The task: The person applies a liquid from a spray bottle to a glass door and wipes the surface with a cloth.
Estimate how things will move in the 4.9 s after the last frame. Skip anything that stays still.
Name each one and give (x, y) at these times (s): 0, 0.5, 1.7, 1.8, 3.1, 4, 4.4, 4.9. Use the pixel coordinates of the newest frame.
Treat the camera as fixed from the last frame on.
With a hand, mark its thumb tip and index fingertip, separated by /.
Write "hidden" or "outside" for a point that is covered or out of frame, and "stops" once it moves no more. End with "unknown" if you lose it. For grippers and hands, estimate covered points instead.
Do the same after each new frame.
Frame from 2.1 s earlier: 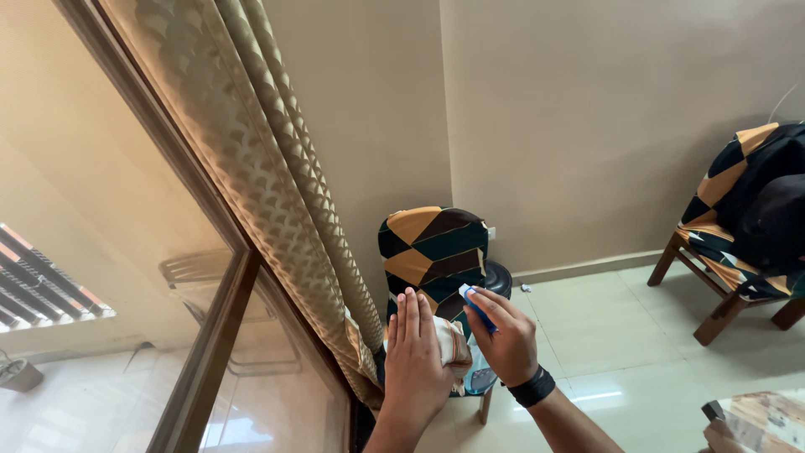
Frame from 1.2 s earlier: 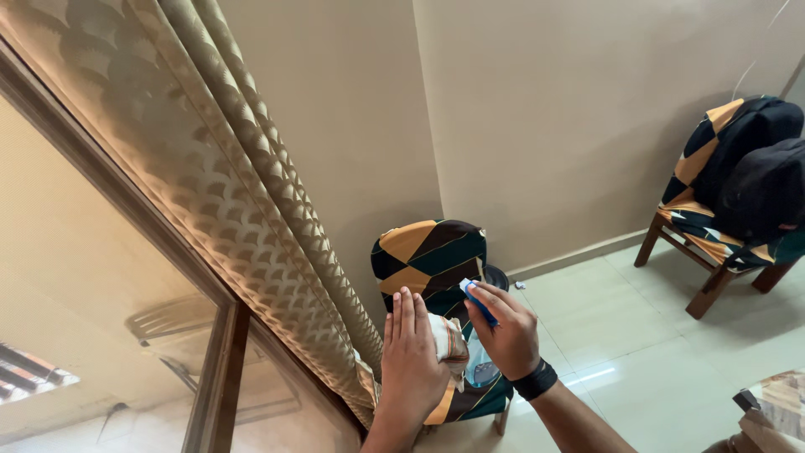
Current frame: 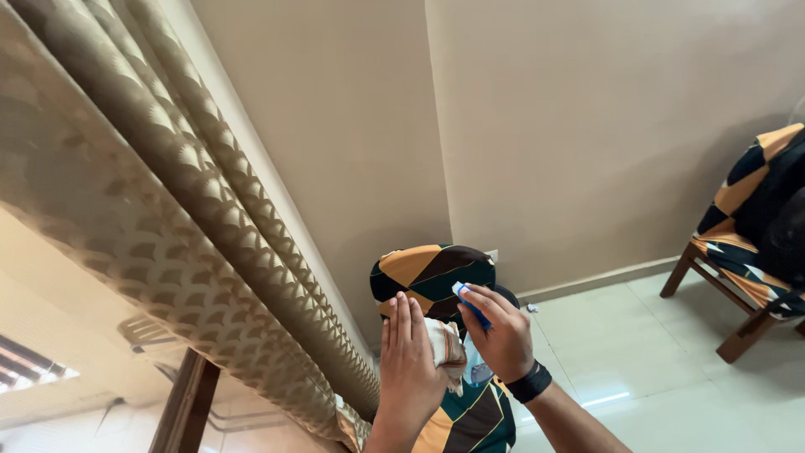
clear spray bottle with blue nozzle: (472, 337) (476, 278) (443, 280) (442, 289) (435, 360) stops
white cloth with orange stripes: (441, 347) (446, 317) (431, 316) (429, 321) (425, 363) stops
left hand: (436, 347)/(408, 299) (441, 319)/(417, 274) (425, 321)/(410, 284) (426, 324)/(411, 290) (419, 366)/(411, 338) (427, 367)/(411, 339) stops
right hand: (462, 304)/(464, 287) (462, 277)/(464, 262) (443, 285)/(445, 273) (443, 292)/(445, 280) (429, 339)/(430, 332) stops

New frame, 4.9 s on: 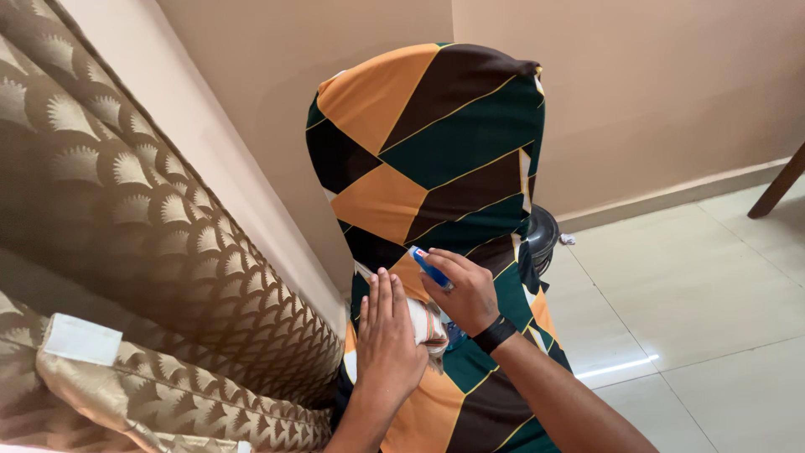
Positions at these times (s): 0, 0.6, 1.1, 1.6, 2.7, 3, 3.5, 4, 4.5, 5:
white cloth with orange stripes: (421, 325) (421, 326) (408, 308) (381, 215) hidden hidden hidden hidden hidden hidden
left hand: (437, 331)/(390, 272) (424, 325)/(389, 272) (401, 308)/(376, 253) (381, 226)/(338, 150) unknown
right hand: (422, 274)/(425, 257) (422, 274)/(430, 251) (418, 259)/(418, 236) (403, 162)/(387, 117) unknown

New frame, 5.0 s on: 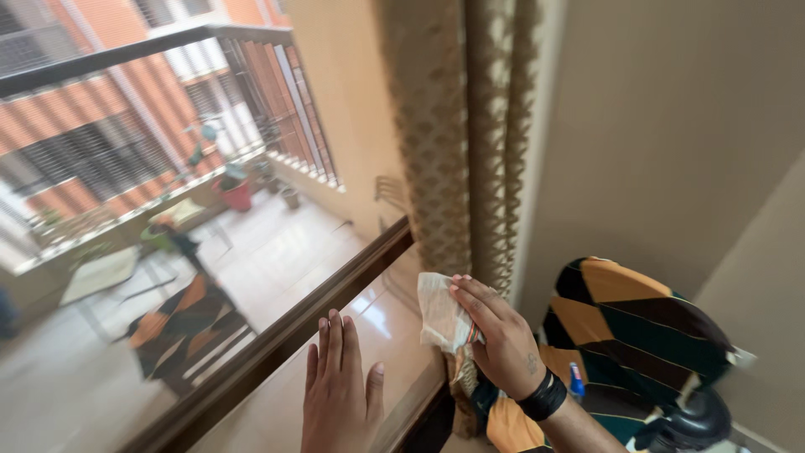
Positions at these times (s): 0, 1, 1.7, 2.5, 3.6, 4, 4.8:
white cloth with orange stripes: (447, 313) outside outside outside outside outside outside
left hand: (377, 363)/(341, 321) outside outside outside outside outside outside
right hand: (481, 334)/(454, 287) outside/(138, 449) outside outside outside outside outside

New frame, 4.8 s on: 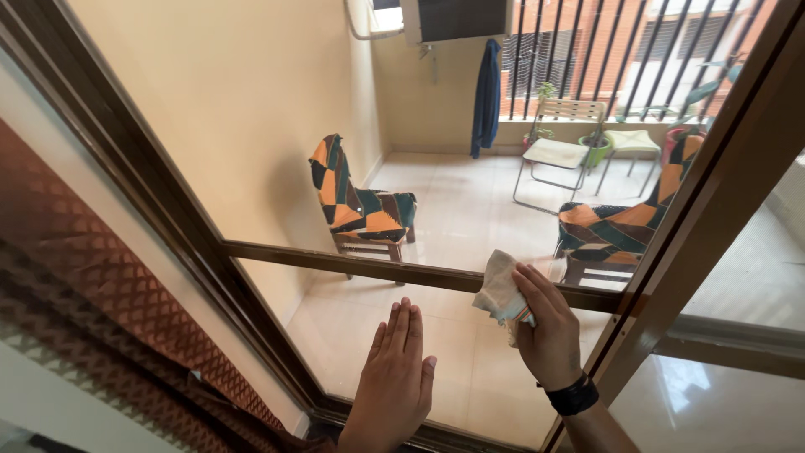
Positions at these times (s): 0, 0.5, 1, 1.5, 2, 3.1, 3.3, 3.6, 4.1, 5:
white cloth with orange stripes: (504, 293) (523, 282) (566, 281) (573, 257) (554, 248) (536, 215) (522, 209) (500, 218) (507, 232) (585, 211)
left hand: (431, 357)/(410, 309) (439, 338)/(422, 290) (485, 316)/(474, 267) (479, 280)/(479, 233) (472, 278)/(478, 233) (460, 255)/(449, 203) (454, 240)/(437, 191) (456, 233)/(436, 187) (467, 241)/(447, 194) (525, 244)/(512, 188)
right hand: (526, 311)/(514, 271) (540, 303)/(536, 262) (580, 299)/(582, 264) (586, 284)/(596, 251) (549, 266)/(558, 239) (510, 222)/(528, 200) (499, 220)/(507, 194) (477, 228)/(480, 205) (490, 239)/(489, 219) (563, 222)/(577, 196)

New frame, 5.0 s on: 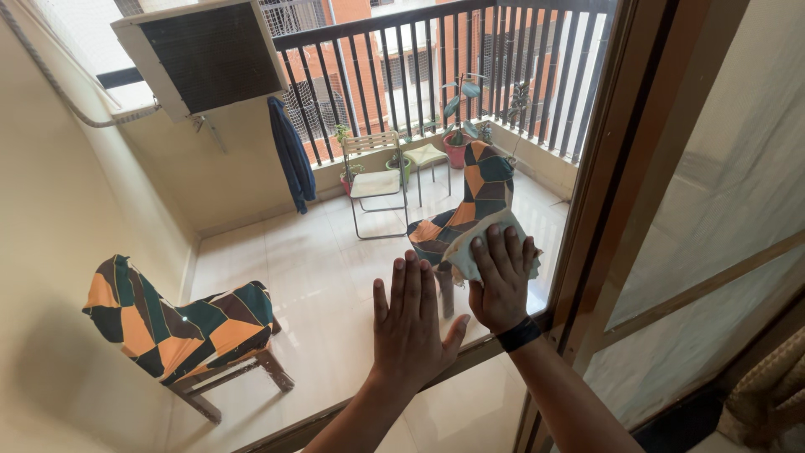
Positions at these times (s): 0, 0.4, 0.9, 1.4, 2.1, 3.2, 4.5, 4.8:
white cloth with orange stripes: (491, 249) (502, 272) (465, 313) (450, 305) (513, 286) (386, 320) (336, 368) (351, 351)
left hand: (462, 316)/(419, 263) (472, 327)/(433, 273) (455, 345)/(399, 298) (436, 358)/(372, 319) (445, 365)/(387, 327) (361, 391)/(286, 363) (279, 426)/(199, 393) (280, 432)/(200, 396)
right hand: (475, 268)/(477, 238) (488, 292)/(497, 262) (441, 339)/(443, 307) (434, 324)/(424, 298) (498, 304)/(503, 274) (355, 341)/(353, 312) (314, 392)/(303, 367) (336, 371)/(328, 343)

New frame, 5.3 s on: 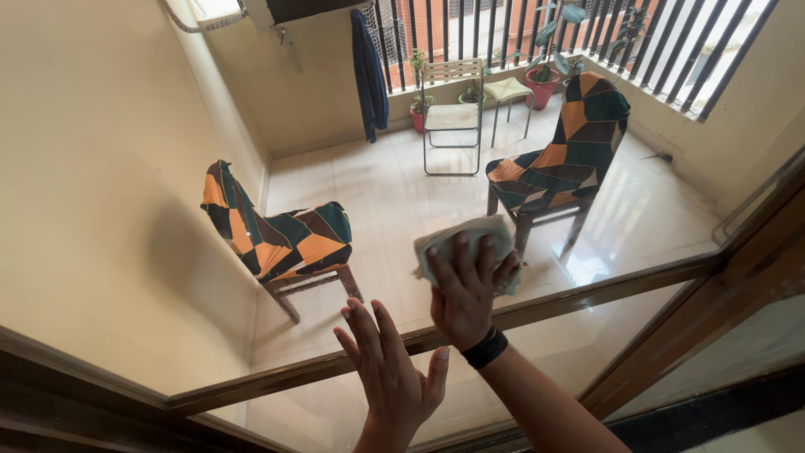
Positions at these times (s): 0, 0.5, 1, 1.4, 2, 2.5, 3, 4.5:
white cloth with orange stripes: (465, 255) (438, 294) (444, 291) (447, 285) (477, 239) (556, 190) (607, 189) (514, 255)
left hand: (442, 346)/(371, 306) (440, 352)/(372, 308) (438, 351)/(373, 308) (438, 354)/(372, 309) (455, 338)/(388, 290) (465, 333)/(392, 289) (508, 328)/(447, 273) (468, 339)/(410, 286)
right hand: (437, 278)/(432, 248) (413, 310)/(399, 294) (421, 307)/(412, 288) (427, 296)/(418, 276) (455, 255)/(442, 231) (537, 218)/(536, 175) (580, 216)/(595, 175) (488, 274)/(486, 246)

